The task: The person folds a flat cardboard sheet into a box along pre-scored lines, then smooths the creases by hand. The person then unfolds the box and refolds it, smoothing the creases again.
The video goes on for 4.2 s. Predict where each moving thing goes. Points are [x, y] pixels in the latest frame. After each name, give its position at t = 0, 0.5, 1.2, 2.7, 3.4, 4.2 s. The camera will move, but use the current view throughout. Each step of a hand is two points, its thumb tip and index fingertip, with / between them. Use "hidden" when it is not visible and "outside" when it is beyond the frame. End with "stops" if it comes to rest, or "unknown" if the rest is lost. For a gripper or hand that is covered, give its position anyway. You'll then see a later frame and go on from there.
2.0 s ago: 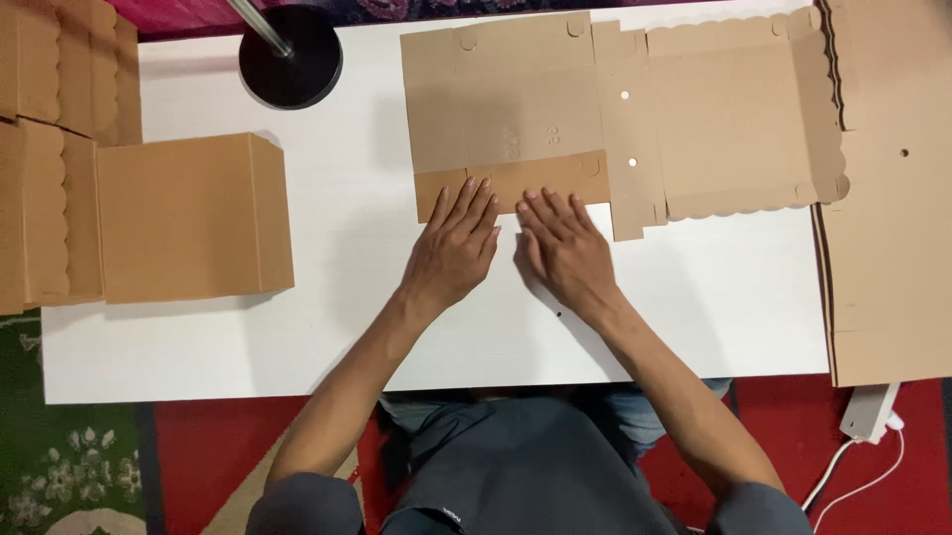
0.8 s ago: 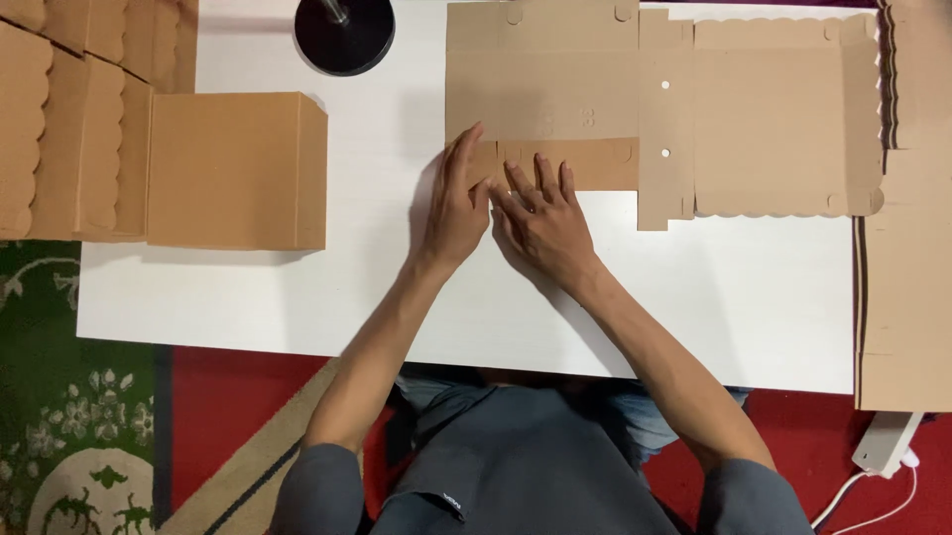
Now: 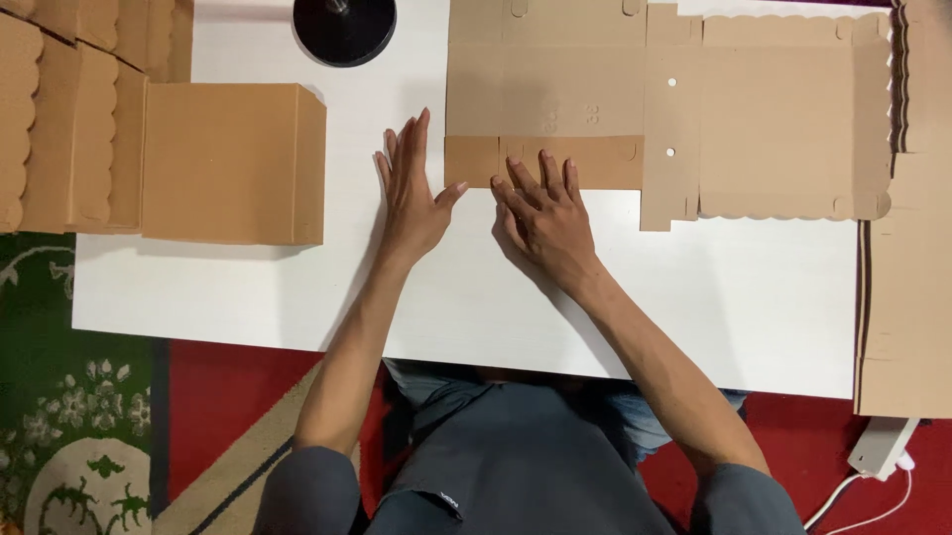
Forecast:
flat die-cut cardboard box sheet: [656, 114] [656, 118] [657, 115] [658, 114] [655, 113] [639, 143]
left hand: [464, 185]/[425, 111] [465, 181]/[413, 96] [462, 184]/[500, 174] [464, 192]/[501, 176] [484, 197]/[501, 172] [528, 208]/[530, 168]
right hand: [508, 209]/[493, 180] [481, 219]/[476, 185] [489, 211]/[483, 196] [622, 215]/[614, 186] [568, 205]/[563, 177] [559, 217]/[565, 190]

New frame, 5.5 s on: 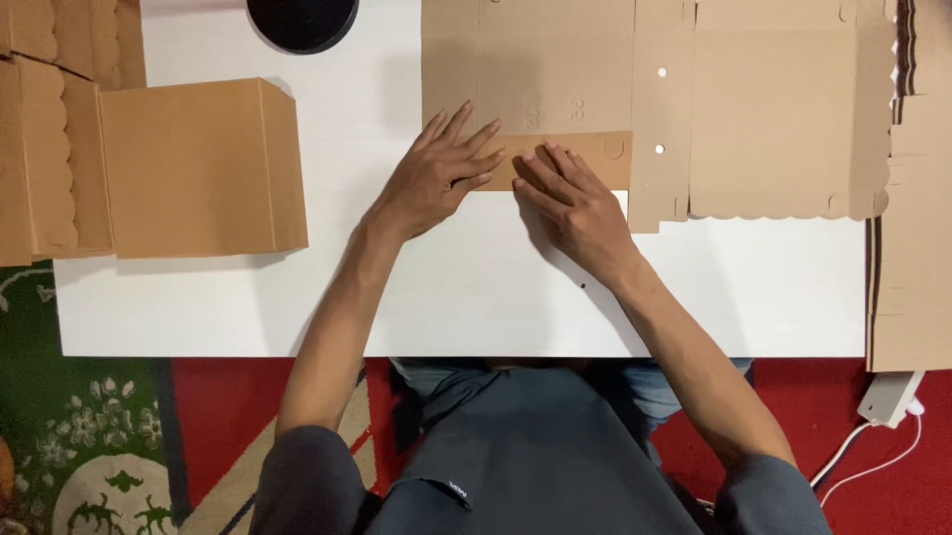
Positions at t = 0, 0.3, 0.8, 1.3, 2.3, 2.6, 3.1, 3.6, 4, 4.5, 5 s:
left hand: [496, 178]/[511, 159] [493, 176]/[510, 159] [491, 177]/[511, 156] [493, 178]/[510, 159] [468, 170]/[507, 163] [482, 173]/[497, 178] [453, 241]/[460, 196] [447, 235]/[453, 197] [461, 234]/[468, 192] [487, 229]/[487, 182] [487, 229]/[486, 181]
right hand: [537, 198]/[511, 182] [518, 211]/[496, 190] [515, 211]/[488, 192] [631, 208]/[602, 189] [534, 207]/[498, 196] [510, 217]/[474, 198] [503, 212]/[479, 201] [505, 209]/[479, 198] [503, 215]/[480, 197] [514, 217]/[492, 189] [589, 214]/[574, 177]

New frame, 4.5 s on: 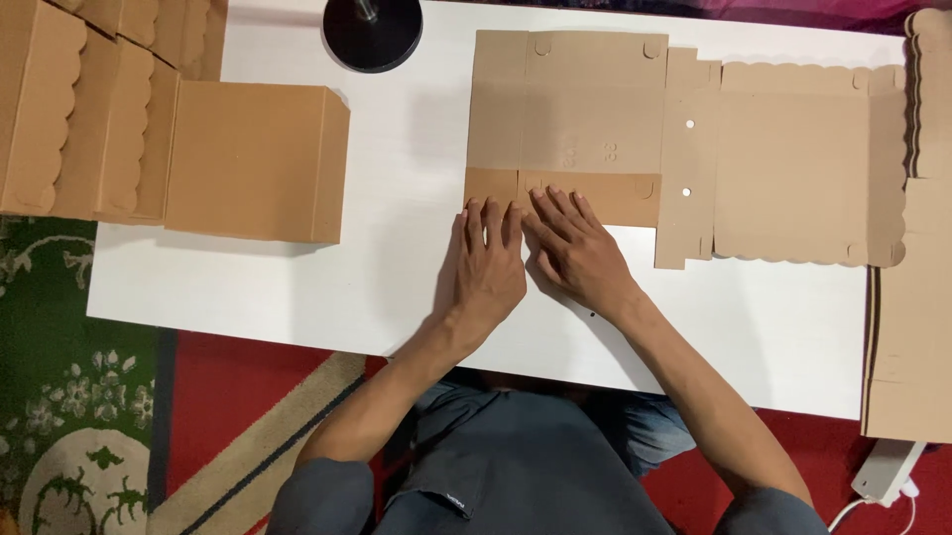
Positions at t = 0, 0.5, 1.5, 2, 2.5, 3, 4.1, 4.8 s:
left hand: [509, 252]/[515, 209] [509, 253]/[514, 208] [515, 253]/[518, 206] [518, 252]/[528, 211] [518, 250]/[531, 211] [525, 252]/[529, 212] [542, 244]/[535, 211] [547, 216]/[531, 204]
right hand: [536, 244]/[519, 215] [607, 250]/[596, 214] [568, 243]/[561, 207] [625, 242]/[627, 208] [615, 246]/[609, 211] [583, 242]/[578, 206] [563, 247]/[559, 216] [590, 248]/[579, 215]

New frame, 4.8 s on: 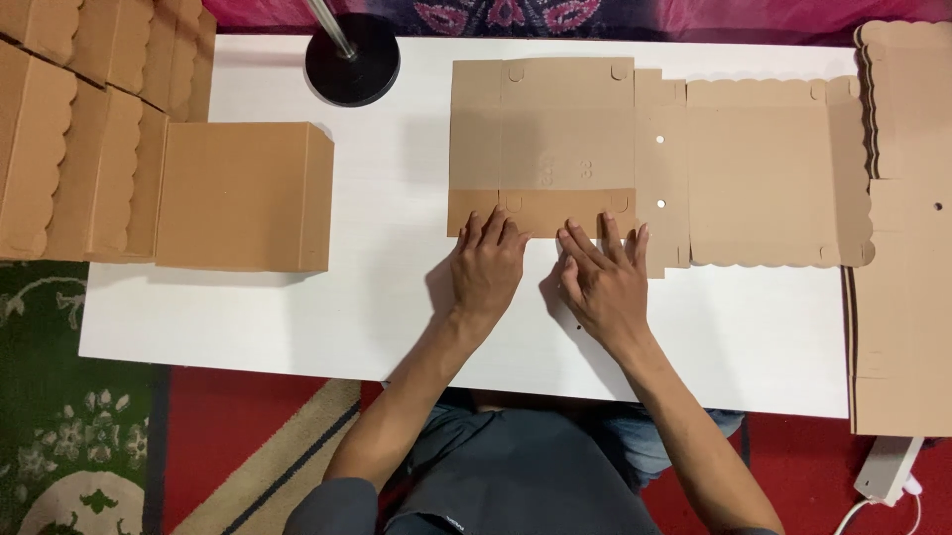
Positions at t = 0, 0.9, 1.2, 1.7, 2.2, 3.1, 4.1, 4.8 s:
left hand: [528, 233]/[512, 222] [532, 232]/[513, 221] [530, 233]/[513, 222] [529, 233]/[513, 223] [559, 256]/[554, 233] [506, 256]/[505, 226] [528, 253]/[521, 226] [514, 270]/[517, 235]
right hand: [571, 261]/[559, 230] [567, 264]/[555, 231] [565, 265]/[555, 232] [562, 264]/[553, 233] [585, 246]/[579, 216] [584, 262]/[571, 230] [576, 260]/[559, 235] [578, 261]/[562, 234]

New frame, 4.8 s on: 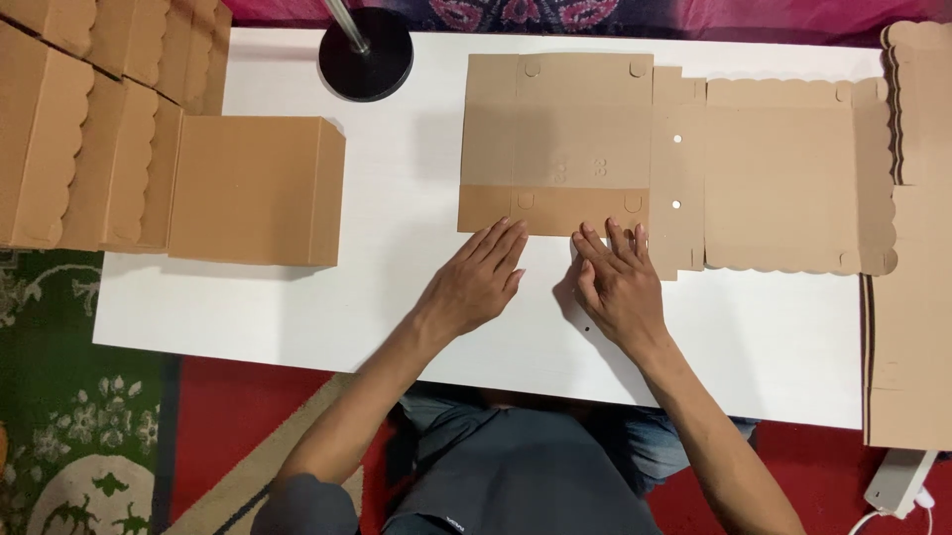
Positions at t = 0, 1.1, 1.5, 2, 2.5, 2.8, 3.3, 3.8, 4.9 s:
left hand: [522, 270]/[526, 235] [514, 219]/[516, 208] [503, 214]/[517, 207] [503, 231]/[519, 211] [467, 229]/[526, 206] [469, 231]/[512, 217] [455, 232]/[466, 218] [496, 261]/[512, 236] [532, 259]/[518, 228]
right hand: [587, 262]/[571, 235] [523, 259]/[508, 234] [520, 255]/[509, 235] [581, 253]/[563, 236] [545, 250]/[526, 227] [508, 256]/[492, 234] [503, 256]/[484, 235] [522, 256]/[510, 242] [594, 264]/[601, 223]

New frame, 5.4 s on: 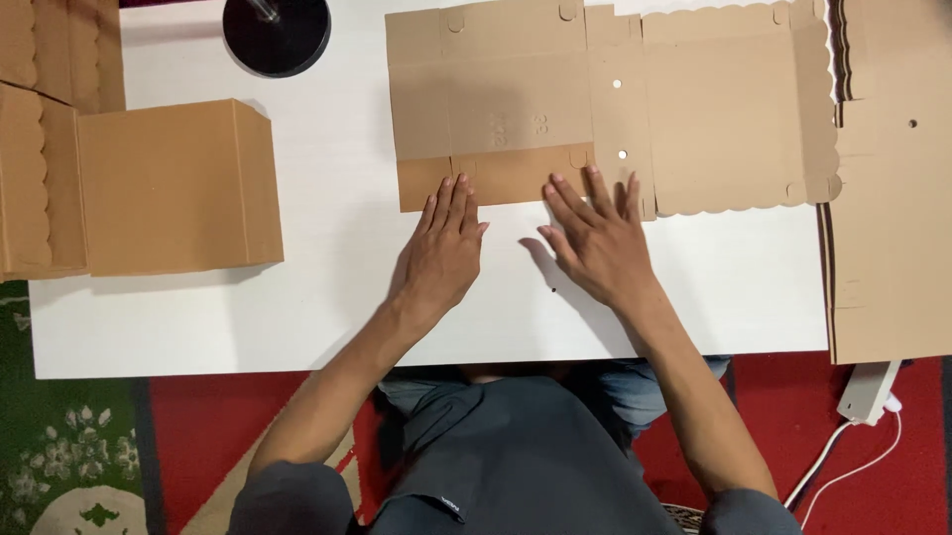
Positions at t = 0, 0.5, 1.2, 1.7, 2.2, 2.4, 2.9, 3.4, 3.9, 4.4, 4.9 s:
flat die-cut cardboard box sheet: [605, 119] [602, 120] [593, 105] [593, 106] [592, 105] [592, 106] [593, 104] [594, 106] [600, 148] [595, 138] [594, 138]
right hand: [539, 230]/[545, 187] [508, 233]/[509, 194] [539, 218]/[555, 175] [524, 220]/[534, 179] [502, 233]/[506, 194] [545, 210]/[539, 180] [548, 207]/[545, 176] [571, 212]/[566, 174] [539, 251]/[539, 209] [514, 233]/[505, 199] [489, 234]/[476, 196]

